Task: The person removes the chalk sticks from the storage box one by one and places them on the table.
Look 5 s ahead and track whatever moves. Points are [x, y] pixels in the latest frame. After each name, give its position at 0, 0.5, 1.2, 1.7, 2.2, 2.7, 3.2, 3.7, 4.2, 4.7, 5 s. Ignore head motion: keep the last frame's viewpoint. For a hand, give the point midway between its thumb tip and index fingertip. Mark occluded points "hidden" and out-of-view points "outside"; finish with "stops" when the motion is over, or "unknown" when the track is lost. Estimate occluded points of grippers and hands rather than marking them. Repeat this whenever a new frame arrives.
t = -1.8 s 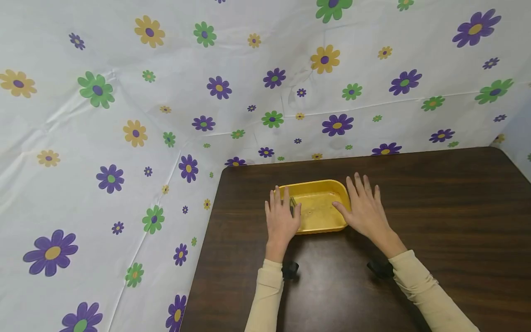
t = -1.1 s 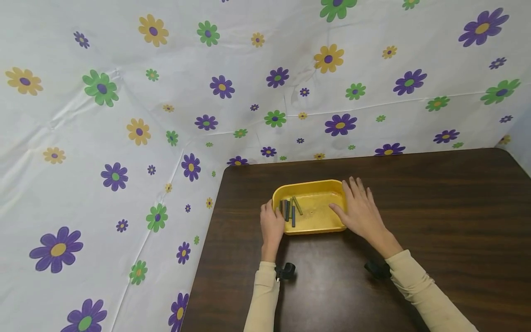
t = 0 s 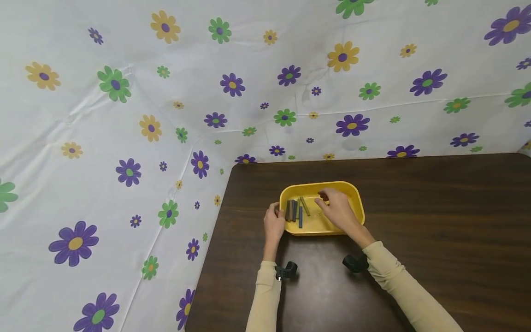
olive yellow chalk stick: [305, 207] [305, 207] [305, 207] [304, 204] hidden hidden hidden [303, 203] [312, 198] [323, 189] [334, 185]
right hand: [317, 198] [311, 200] [305, 204] [302, 205] [304, 205] [304, 206] [306, 206] [305, 202] [313, 193] [325, 185] [336, 182]

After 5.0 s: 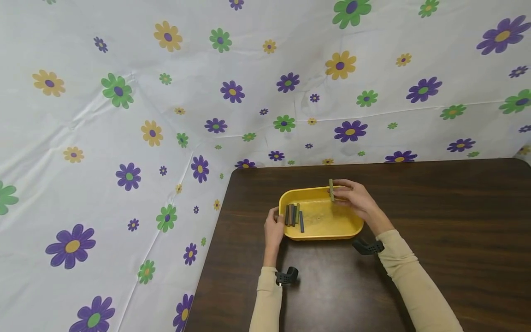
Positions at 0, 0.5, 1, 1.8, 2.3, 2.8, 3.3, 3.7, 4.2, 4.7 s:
olive yellow chalk stick: [332, 190] [347, 189] [361, 192] [379, 202] [382, 206] stops
right hand: [334, 187] [350, 186] [363, 188] [382, 200] [386, 203] [390, 204] [389, 202] [391, 197] [387, 190] [377, 183]

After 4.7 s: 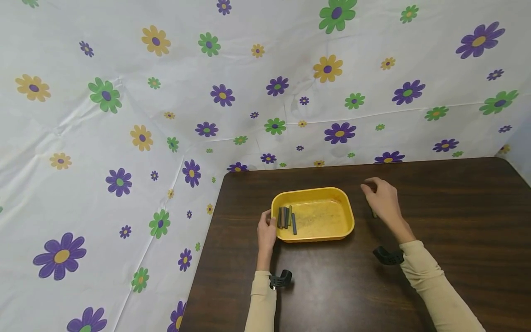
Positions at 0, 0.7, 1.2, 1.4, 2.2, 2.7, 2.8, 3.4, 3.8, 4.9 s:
right hand: [366, 183] [348, 185] [332, 190] [326, 193] [308, 201] [303, 208] [301, 210] [296, 216] [294, 218] [292, 218]

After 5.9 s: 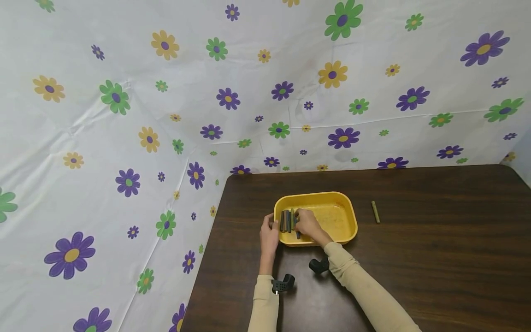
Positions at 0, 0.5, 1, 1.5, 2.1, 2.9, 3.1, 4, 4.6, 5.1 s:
blue chalk stick: [298, 229] [298, 229] [299, 225] [301, 221] [307, 213] [324, 203] [328, 203] [353, 201] [364, 204] [376, 206]
right hand: [297, 223] [297, 223] [299, 220] [301, 215] [306, 208] [323, 197] [328, 196] [355, 196] [368, 198] [379, 200]

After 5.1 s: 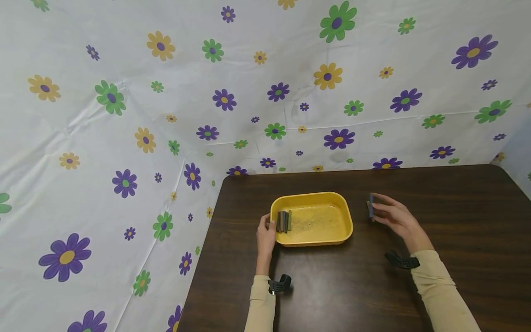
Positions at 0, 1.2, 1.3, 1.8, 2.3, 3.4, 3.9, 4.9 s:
right hand: [374, 200] [379, 205] [379, 205] [381, 205] [385, 199] [361, 186] [342, 189] [314, 205]

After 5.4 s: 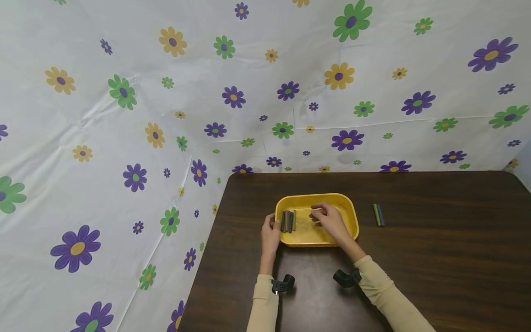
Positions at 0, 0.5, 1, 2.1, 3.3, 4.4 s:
right hand: [313, 210] [305, 214] [302, 217] [297, 218] [292, 220] [292, 221]

